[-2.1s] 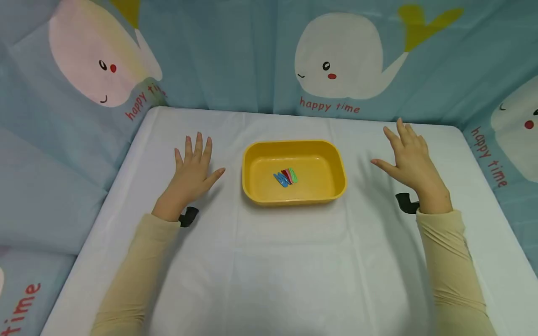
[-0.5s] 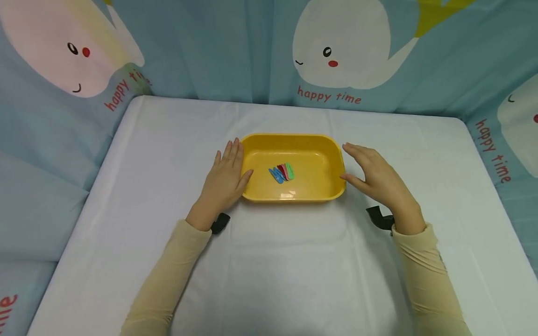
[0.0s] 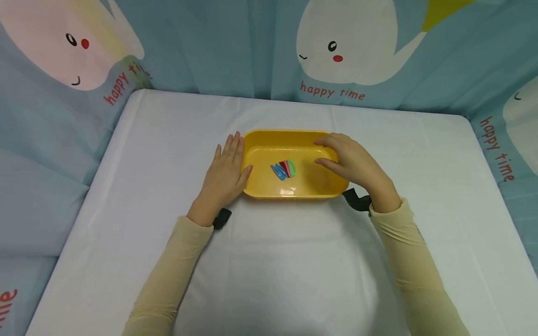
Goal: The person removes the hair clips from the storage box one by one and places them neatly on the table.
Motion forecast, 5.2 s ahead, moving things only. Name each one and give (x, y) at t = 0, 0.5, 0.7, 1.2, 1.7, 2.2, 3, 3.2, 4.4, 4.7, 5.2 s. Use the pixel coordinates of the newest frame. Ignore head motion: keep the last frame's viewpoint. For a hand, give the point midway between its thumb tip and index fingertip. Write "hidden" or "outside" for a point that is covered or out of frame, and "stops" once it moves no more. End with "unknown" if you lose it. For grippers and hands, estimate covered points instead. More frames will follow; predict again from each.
green hair clip: (292, 167) (292, 167) (292, 167) (292, 167) (294, 168) (296, 168) (299, 165) (299, 164) (319, 152) (333, 152) (345, 158)
right hand: (311, 153) (299, 152) (295, 154) (293, 163) (290, 166) (292, 166) (295, 164) (295, 163) (317, 152) (332, 153) (344, 157)

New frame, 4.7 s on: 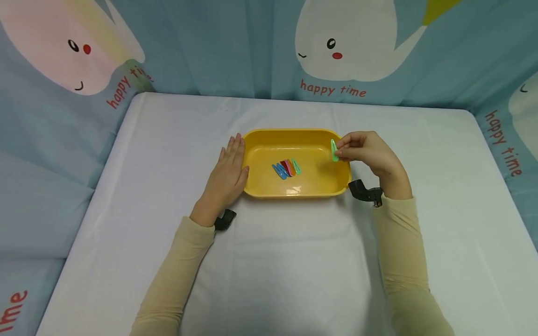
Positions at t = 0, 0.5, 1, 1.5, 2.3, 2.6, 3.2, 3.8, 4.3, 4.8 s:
green hair clip: (334, 150) (346, 156) (361, 153) (361, 153) (361, 159) (358, 161) (359, 161) (351, 160) stops
right hand: (332, 151) (345, 155) (359, 153) (359, 153) (359, 159) (357, 160) (355, 159) stops

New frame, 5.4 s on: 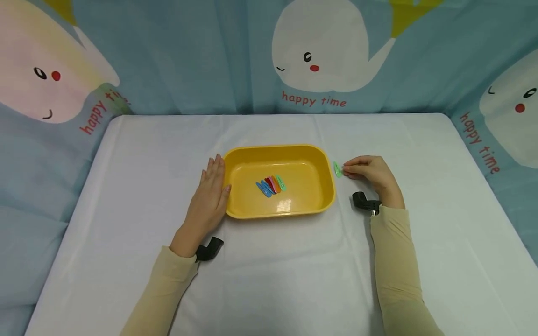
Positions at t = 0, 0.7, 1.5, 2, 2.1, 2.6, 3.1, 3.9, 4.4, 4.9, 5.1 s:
right hand: (341, 167) (341, 163) (309, 160) (286, 163) (284, 164) (278, 171) (277, 178) stops

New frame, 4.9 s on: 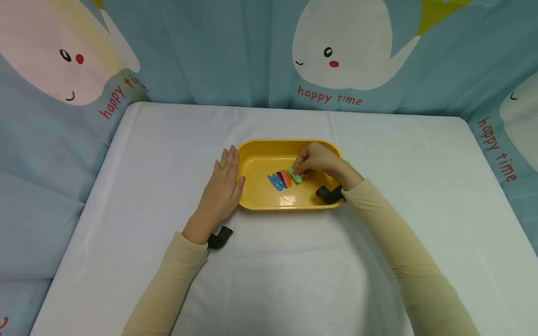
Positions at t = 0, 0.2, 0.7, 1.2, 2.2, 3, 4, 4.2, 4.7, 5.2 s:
green hair clip: (295, 175) (295, 175) (296, 170) (304, 166) (330, 163) (356, 157) (355, 166) stops
right hand: (289, 172) (289, 172) (291, 167) (302, 163) (331, 161) (355, 154) (353, 162) stops

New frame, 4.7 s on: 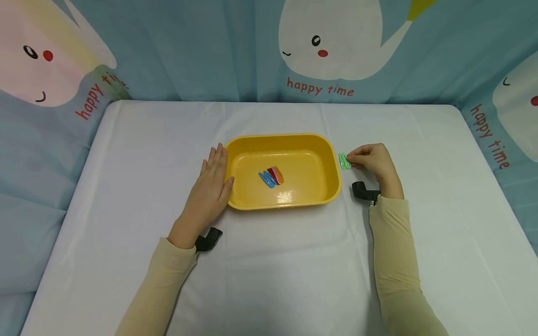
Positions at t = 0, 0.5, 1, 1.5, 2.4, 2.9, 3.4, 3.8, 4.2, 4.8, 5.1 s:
right hand: (346, 157) (343, 159) (344, 159) (346, 158) (347, 150) (345, 147) (319, 146) (290, 152) (277, 155) (275, 165) (275, 169)

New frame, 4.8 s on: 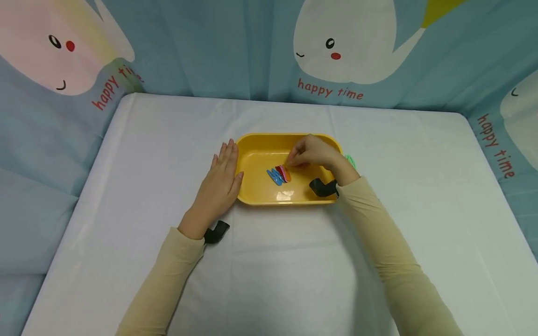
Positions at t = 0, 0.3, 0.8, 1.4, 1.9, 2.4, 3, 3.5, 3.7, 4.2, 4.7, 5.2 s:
orange hair clip: (287, 174) (287, 174) (288, 173) (290, 173) (292, 172) (293, 172) (293, 168) (291, 164) (294, 162) (309, 155) (317, 157) (327, 154)
right hand: (284, 163) (284, 167) (284, 172) (287, 172) (288, 172) (289, 171) (289, 167) (287, 164) (291, 161) (306, 156) (315, 156) (325, 153)

